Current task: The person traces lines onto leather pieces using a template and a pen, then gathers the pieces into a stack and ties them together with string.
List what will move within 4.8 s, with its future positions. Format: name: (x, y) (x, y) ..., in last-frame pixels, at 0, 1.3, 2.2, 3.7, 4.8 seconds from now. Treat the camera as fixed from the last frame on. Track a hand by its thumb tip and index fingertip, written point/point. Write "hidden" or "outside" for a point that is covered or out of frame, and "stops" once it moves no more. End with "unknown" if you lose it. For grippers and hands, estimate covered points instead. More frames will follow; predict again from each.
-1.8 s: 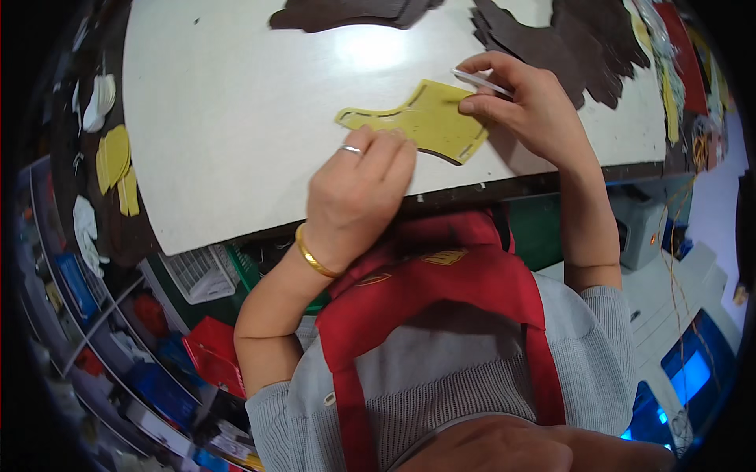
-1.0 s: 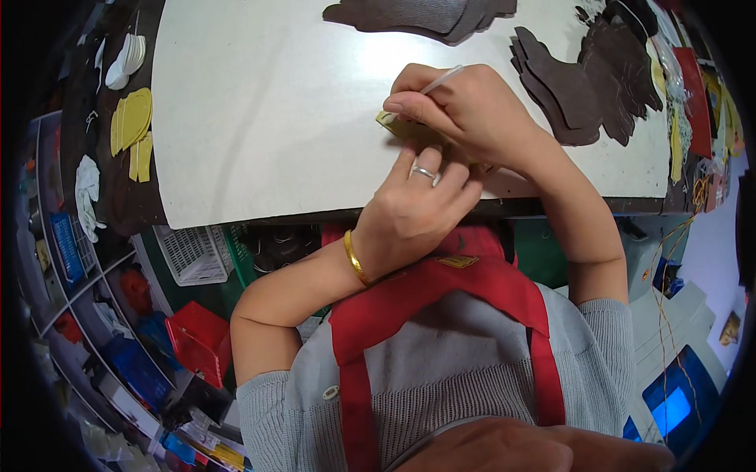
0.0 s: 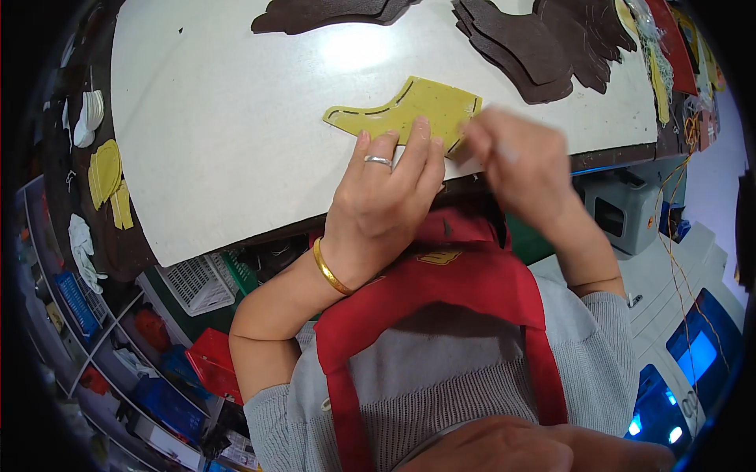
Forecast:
yellow slotted template: (419, 109) (402, 116) (407, 118) (408, 116) (546, 31)
thin silver marking pen: (496, 146) (452, 71) (481, 59) (439, 73) (592, 31)
brown leather piece: (325, 9) (417, 154) hidden hidden (522, 47)
brown leather piece: hidden (352, 35) (352, 35) (352, 35) (391, 102)
left hand: (424, 177)/(433, 141) (413, 193)/(395, 141) (397, 173)/(414, 144) (403, 165)/(409, 145) (381, 148)/(389, 120)
right hand: (458, 131)/(477, 132) (435, 86)/(434, 77) (455, 67)/(462, 58) (446, 83)/(452, 80) (572, 48)/(564, 38)

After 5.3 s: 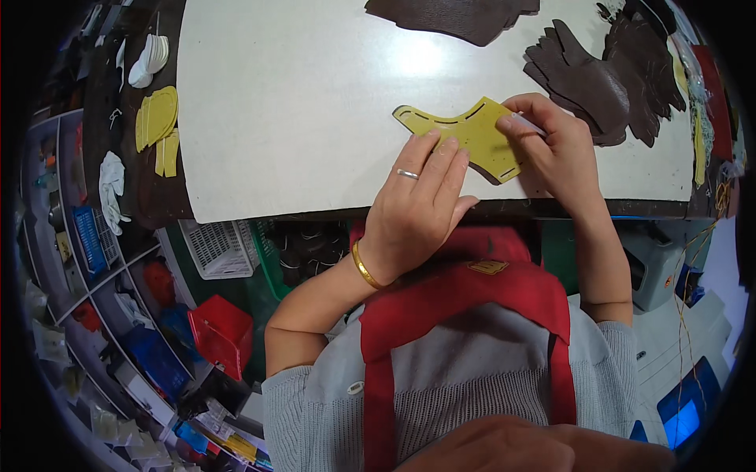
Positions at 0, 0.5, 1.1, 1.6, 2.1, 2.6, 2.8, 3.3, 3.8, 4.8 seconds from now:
yellow slotted template: (470, 136) (474, 133) (432, 129) (463, 134) (464, 134) (480, 128) (481, 130) (545, 80) (479, 123) (478, 127)
thin silver marking pen: (528, 124) (537, 131) (451, 81) (489, 86) (494, 106) (530, 205) (538, 81) (601, 96) (538, 98) (568, 109)
brown leather piece: (482, 173) hidden hidden hidden hidden hidden hidden hidden (594, 80) (594, 80)
brown leather piece: (446, 17) (446, 17) (446, 17) (446, 17) (446, 17) (446, 17) (446, 17) (450, 8) (489, 162) hidden
left hand: (461, 201)/(462, 155) (437, 171)/(459, 145) (477, 194)/(486, 171) (476, 190)/(483, 169) (478, 193)/(486, 170) (470, 186)/(484, 159) (467, 177)/(485, 153) (478, 93)/(484, 75) (466, 200)/(469, 152) (463, 177)/(480, 150)
right hand: (503, 119)/(506, 109) (513, 134)/(522, 111) (406, 98)/(419, 94) (430, 102)/(461, 89) (461, 103)/(481, 94) (503, 167)/(519, 165) (529, 99)/(531, 97) (574, 101)/(586, 81) (515, 106)/(514, 94) (529, 80)/(527, 72)

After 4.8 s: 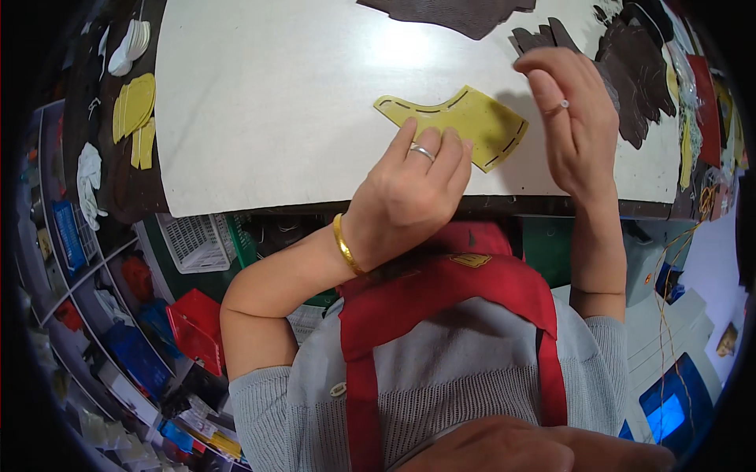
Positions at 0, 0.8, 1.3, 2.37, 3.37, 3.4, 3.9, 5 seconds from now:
yellow slotted template: (463, 122) (462, 116) (466, 116) (459, 116) (461, 116) (459, 115) (410, 111) (453, 113)
thin silver marking pen: (558, 107) (565, 115) (539, 70) (510, 104) (457, 68) (451, 66) (438, 62) (458, 74)
brown leather piece: (449, 14) (449, 14) (449, 14) (470, 152) hidden hidden hidden hidden
left hand: (445, 172)/(464, 145) (457, 175)/(473, 149) (454, 164)/(469, 146) (443, 180)/(439, 133) (450, 174)/(463, 153) (453, 175)/(464, 154) (458, 183)/(472, 160) (441, 155)/(457, 137)
right hand: (520, 77)/(518, 68) (519, 102)/(531, 112) (528, 85)/(518, 85) (490, 97)/(491, 86) (445, 53)/(446, 52) (431, 56)/(431, 59) (390, 85)/(404, 82) (476, 97)/(489, 88)

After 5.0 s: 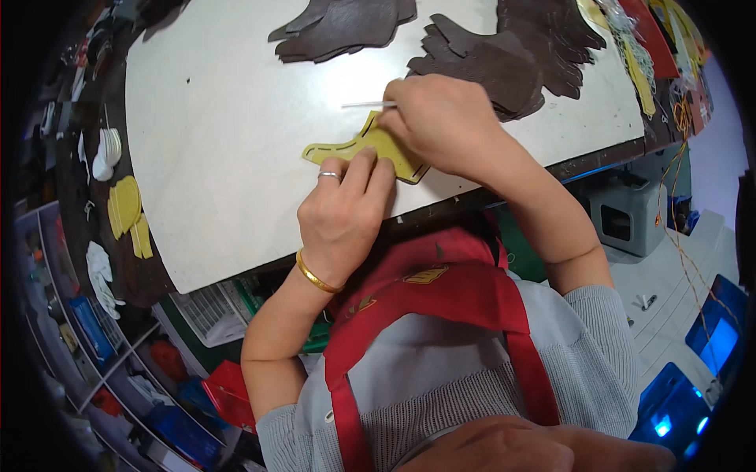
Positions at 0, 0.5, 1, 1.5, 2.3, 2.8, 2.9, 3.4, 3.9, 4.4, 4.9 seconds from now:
yellow slotted template: (376, 143) (547, 31) (600, 51) (497, 70) (421, 122) (382, 160) (379, 159) (385, 155) (333, 169) (385, 153) (382, 153)
thin silver marking pen: (371, 105) (533, 66) (667, 73) (579, 54) (501, 61) (412, 116) (409, 116) (438, 82) (335, 126) (471, 116) (408, 99)
stack of brown leather pieces: (345, 26) (343, 13) (320, 53) (303, 85) stops
brown leather piece: hidden hidden hidden (343, 108) (387, 159) (407, 186) hidden hidden hidden hidden hidden
left hand: (377, 184)/(384, 164) (399, 8)/outside (322, 110)/(320, 68) (335, 158)/(338, 140) (386, 205)/(390, 184) (392, 220)/(373, 187) (384, 214)/(371, 183) (386, 211)/(397, 180) (411, 218)/(405, 200) (401, 212)/(401, 180) (388, 197)/(389, 184)
right hand: (394, 120)/(405, 106) (585, 37)/(574, 35) (637, 55)/(620, 38) (537, 51)/(518, 37) (458, 74)/(448, 69) (388, 127)/(390, 116) (390, 126)/(393, 114) (426, 109)/(429, 87) (307, 161)/(323, 148) (428, 122)/(439, 121) (409, 119)/(419, 114)

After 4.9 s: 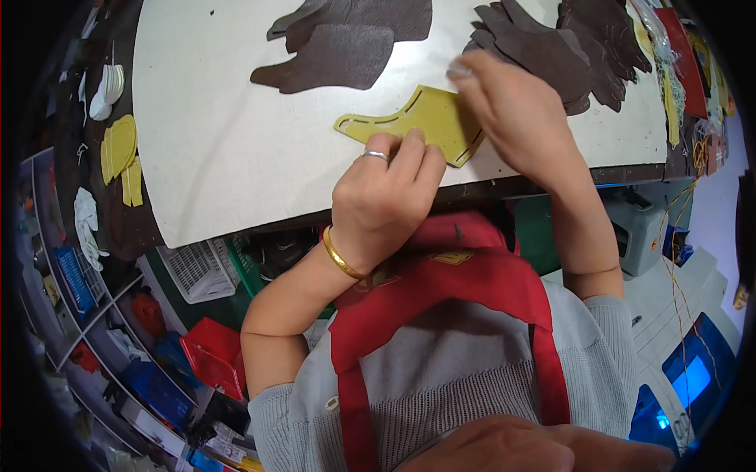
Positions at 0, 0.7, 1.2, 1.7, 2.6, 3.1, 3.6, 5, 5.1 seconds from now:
yellow slotted template: (422, 119) (429, 120) (416, 121) (421, 119) (426, 115) (426, 113) (427, 113) (460, 111) (440, 113)
thin silver marking pen: (461, 68) (507, 88) (476, 92) (487, 91) (531, 104) (528, 99) (541, 89) (544, 85) (517, 75)
brown leather piece: (334, 58) (432, 155) (434, 159) hidden hidden hidden hidden (539, 52) (539, 52)
brown leather piece: hidden (362, 29) (362, 29) (362, 29) (362, 29) (362, 29) (362, 29) (402, 129) (386, 138)
left hand: (420, 167)/(423, 154) (430, 200)/(428, 152) (401, 171)/(404, 139) (406, 167)/(422, 140) (417, 169)/(436, 147) (419, 169)/(441, 141) (420, 161)/(428, 138) (391, 179)/(401, 153) (384, 180)/(392, 154)
right hand: (460, 89)/(467, 86) (469, 85)/(464, 79) (455, 96)/(458, 80) (478, 87)/(484, 78) (479, 98)/(492, 105) (510, 85)/(493, 103) (541, 66)/(518, 84) (504, 81)/(497, 71) (472, 84)/(468, 77)

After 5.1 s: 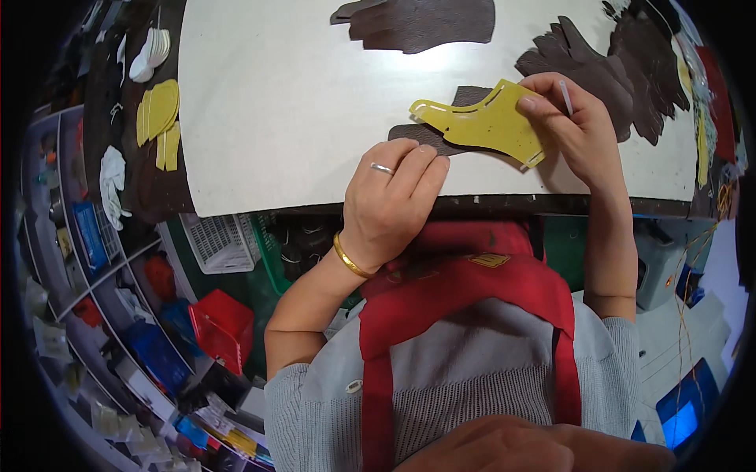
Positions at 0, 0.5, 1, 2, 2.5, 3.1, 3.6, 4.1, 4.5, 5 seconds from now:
yellow slotted template: (490, 123) (467, 122) (465, 122) (418, 129) (468, 115) (460, 115) (576, 80) (448, 123) (454, 118) (453, 127)
thin silver marking pen: (566, 98) (519, 85) (512, 93) (440, 81) (568, 85) (496, 81) (658, 106) (500, 94) (523, 69) (498, 54)
brown leather piece: (439, 140) (478, 150) (480, 154) hidden hidden hidden (585, 84) stops
brown leather piece: (431, 25) (431, 25) (431, 25) (431, 25) (431, 25) (431, 25) (456, 103) (461, 132) (464, 155) hidden
left hand: (430, 180)/(442, 157) (467, 208)/(450, 154) (458, 184)/(450, 145) (476, 188)/(474, 156) (470, 167)/(485, 137) (460, 155)/(471, 140) (451, 158)/(457, 120) (444, 193)/(437, 148) (425, 162)/(441, 136) (457, 183)/(464, 155)
right hand: (524, 101)/(520, 93) (486, 92)/(490, 82) (488, 97)/(493, 86) (395, 107)/(404, 97) (527, 79)/(529, 84) (496, 89)/(507, 80) (621, 81)/(611, 69) (476, 98)/(481, 90) (497, 102)/(501, 78) (440, 83)/(439, 85)

